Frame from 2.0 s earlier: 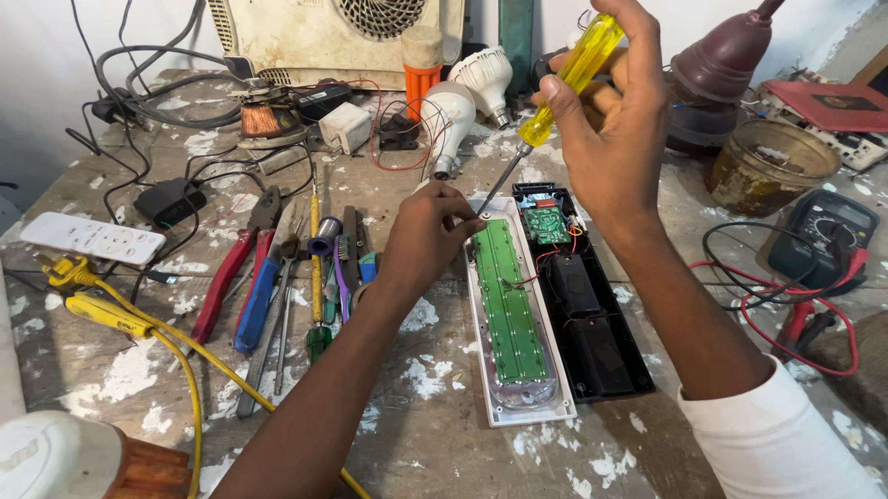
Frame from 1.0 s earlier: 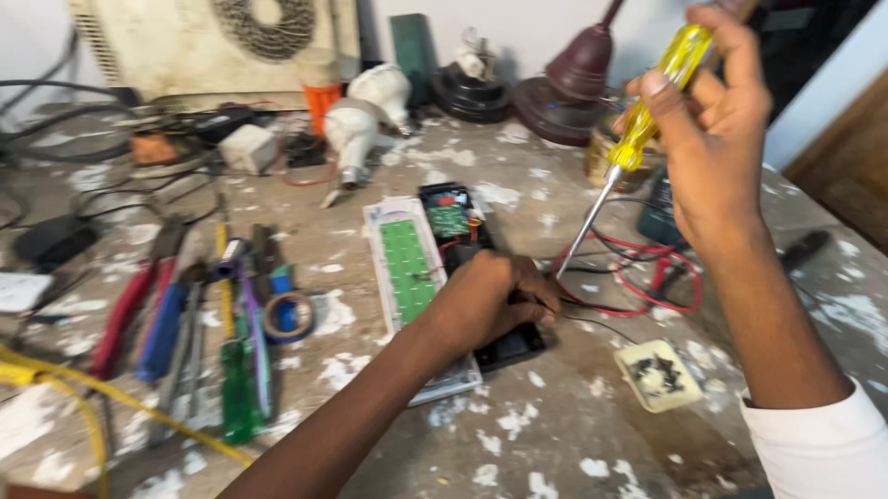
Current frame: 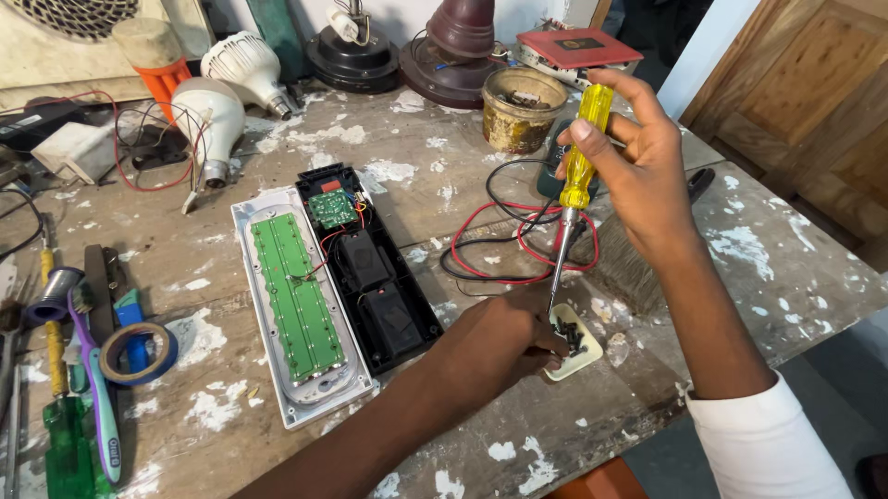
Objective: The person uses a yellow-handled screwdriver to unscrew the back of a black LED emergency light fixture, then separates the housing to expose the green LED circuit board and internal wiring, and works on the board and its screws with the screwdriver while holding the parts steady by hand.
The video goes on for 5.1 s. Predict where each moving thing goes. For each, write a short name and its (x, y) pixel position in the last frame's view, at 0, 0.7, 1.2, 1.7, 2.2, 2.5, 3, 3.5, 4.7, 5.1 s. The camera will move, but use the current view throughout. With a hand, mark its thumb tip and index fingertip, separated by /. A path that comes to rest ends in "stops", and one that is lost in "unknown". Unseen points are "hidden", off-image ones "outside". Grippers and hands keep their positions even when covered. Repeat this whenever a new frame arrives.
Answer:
yellow-handled screwdriver: (577, 183) (507, 175) (364, 143) (350, 173) (356, 154) (346, 109) (304, 107) (294, 111) stops
left hand: (546, 369)/(563, 355) (328, 246)/(318, 210) (326, 272)/(283, 197) (331, 249)/(294, 197) (317, 243)/(292, 200) (304, 240)/(287, 206) (295, 239)/(282, 217) stops
right hand: (575, 127)/(589, 77) (512, 112)/(526, 69) (368, 60)/(397, 22) (363, 109)/(389, 89) (373, 105)/(406, 86) (355, 43)/(393, 12) (289, 56)/outside (271, 62)/outside (276, 62)/outside (266, 68)/outside

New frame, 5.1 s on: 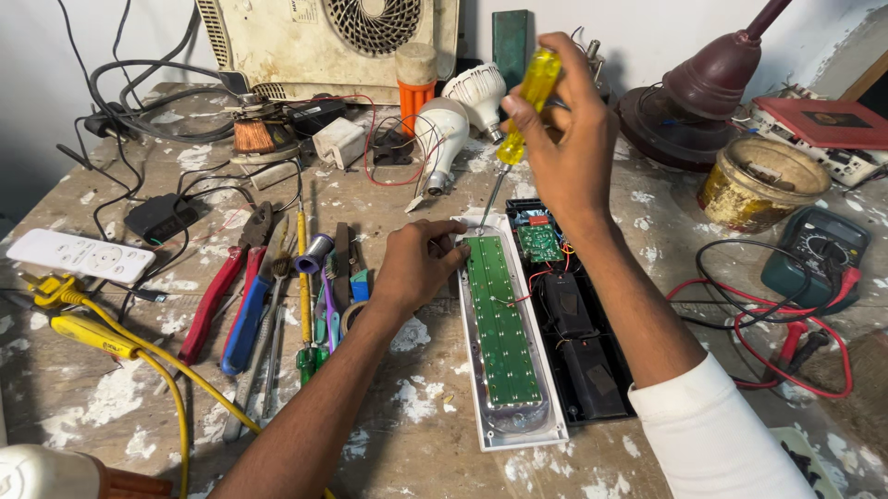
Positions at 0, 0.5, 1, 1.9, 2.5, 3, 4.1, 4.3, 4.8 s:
yellow-handled screwdriver: (513, 144) (507, 143) (507, 140) (507, 139) (508, 136) (505, 137) (503, 137) (501, 134) (492, 136)
right hand: (510, 101)/(542, 34) (498, 106)/(518, 43) (498, 104)/(514, 36) (492, 96)/(510, 46) (488, 99)/(514, 46) (502, 92)/(500, 35) (491, 94)/(517, 16) (502, 93)/(528, 16) (458, 108)/(488, 31)

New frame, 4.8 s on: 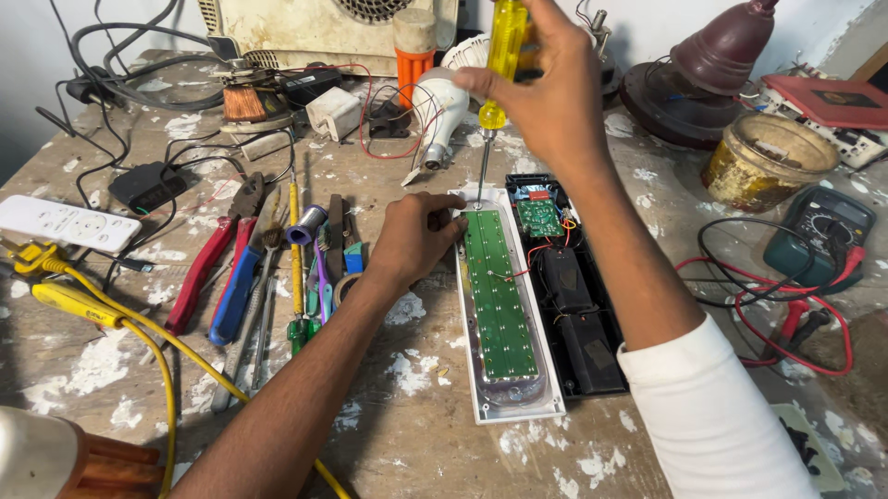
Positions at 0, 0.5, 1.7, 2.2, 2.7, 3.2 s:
left hand: (462, 225)/(461, 202) (462, 225)/(462, 202) (461, 221)/(461, 204) (465, 225)/(467, 208) (465, 229)/(456, 180) (463, 230)/(458, 186)
right hand: (458, 77)/outside (500, 53)/outside (473, 65)/outside (498, 58)/outside stops

